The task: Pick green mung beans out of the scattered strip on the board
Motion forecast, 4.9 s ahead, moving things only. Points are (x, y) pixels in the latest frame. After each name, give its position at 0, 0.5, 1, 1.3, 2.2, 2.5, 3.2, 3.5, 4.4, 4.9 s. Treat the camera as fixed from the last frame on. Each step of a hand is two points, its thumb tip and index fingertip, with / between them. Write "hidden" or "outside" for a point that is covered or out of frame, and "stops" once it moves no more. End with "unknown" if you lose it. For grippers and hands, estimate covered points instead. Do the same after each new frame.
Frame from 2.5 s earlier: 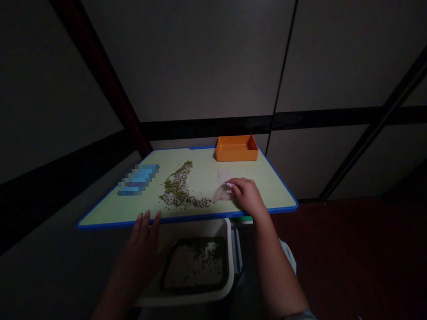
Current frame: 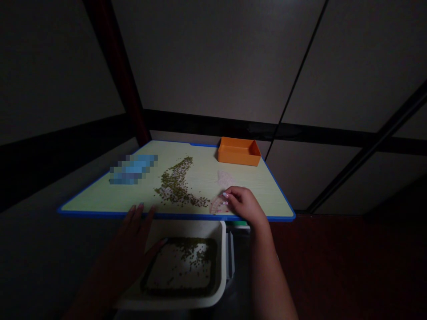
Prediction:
translucent pink plastic scraper: (220, 204) (221, 199) (221, 198) (219, 202) (219, 198) (218, 198) (214, 203) (215, 204) (213, 203) (210, 201)
right hand: (225, 194)/(222, 201) (228, 190)/(226, 197) (228, 190)/(225, 197) (225, 193)/(223, 199) (226, 191)/(224, 196) (225, 191)/(223, 196) (221, 195)/(220, 201) (221, 195)/(220, 201) (220, 195)/(217, 199) (216, 194)/(213, 197)

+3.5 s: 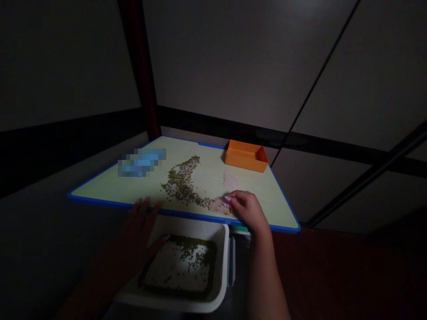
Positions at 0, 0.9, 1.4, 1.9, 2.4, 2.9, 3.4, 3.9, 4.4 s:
translucent pink plastic scraper: (220, 205) (218, 204) (215, 202) (214, 206) (225, 196) (225, 196) (222, 199) stops
right hand: (227, 198)/(225, 203) (226, 197)/(222, 201) (222, 196)/(218, 199) (220, 199)/(216, 202) (234, 190)/(229, 194) (233, 191)/(228, 193) (230, 193)/(224, 194) stops

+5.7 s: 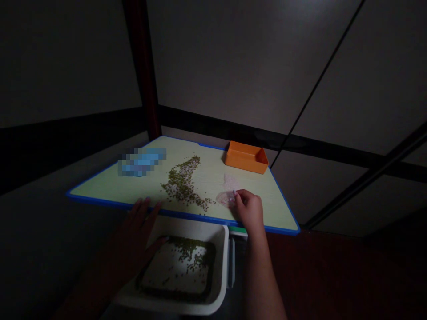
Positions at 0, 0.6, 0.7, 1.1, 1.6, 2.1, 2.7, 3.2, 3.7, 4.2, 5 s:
translucent pink plastic scraper: (227, 199) (221, 204) (222, 204) (226, 203) (225, 201) (222, 203) (223, 203) (221, 205) (224, 203) (218, 209) (219, 207)
right hand: (235, 193)/(231, 197) (228, 197)/(224, 200) (229, 197)/(225, 202) (235, 196)/(230, 201) (234, 195)/(230, 199) (231, 196)/(226, 200) (231, 197)/(227, 200) (229, 199)/(225, 202) (231, 196)/(227, 200) (226, 200)/(221, 201) (227, 200)/(223, 201)

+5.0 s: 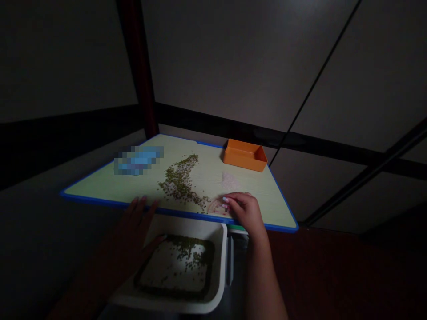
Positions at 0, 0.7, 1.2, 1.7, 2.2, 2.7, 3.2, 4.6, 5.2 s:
translucent pink plastic scraper: (218, 205) (214, 206) (216, 206) (217, 204) (215, 206) (214, 206) (212, 205) (206, 206) (217, 203)
right hand: (225, 198)/(221, 199) (221, 199)/(216, 200) (224, 199)/(220, 201) (225, 197)/(222, 201) (223, 200)/(219, 203) (222, 200)/(217, 202) (221, 199)/(216, 200) (215, 200)/(210, 202) (225, 196)/(220, 199)

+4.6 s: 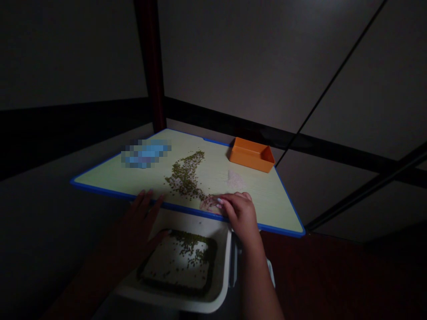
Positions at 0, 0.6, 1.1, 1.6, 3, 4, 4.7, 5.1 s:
translucent pink plastic scraper: (211, 204) (222, 201) (222, 205) (220, 203) (219, 205) (220, 205) (213, 203) (228, 199)
right hand: (222, 199)/(216, 200) (231, 195)/(226, 197) (232, 197)/(227, 201) (230, 197)/(225, 200) (228, 199)/(224, 202) (231, 198)/(226, 201) (224, 198)/(219, 201) (238, 194)/(235, 198)

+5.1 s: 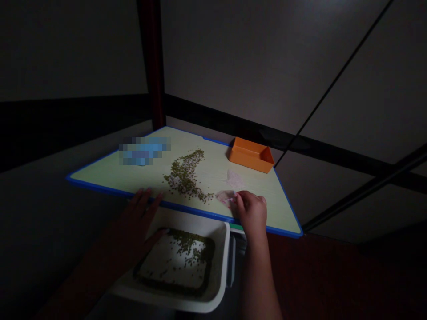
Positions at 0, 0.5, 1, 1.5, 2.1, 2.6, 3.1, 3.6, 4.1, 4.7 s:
translucent pink plastic scraper: (227, 199) (226, 199) (228, 199) (227, 191) (224, 196) (222, 201) (221, 203) (224, 200) (231, 189) (226, 188)

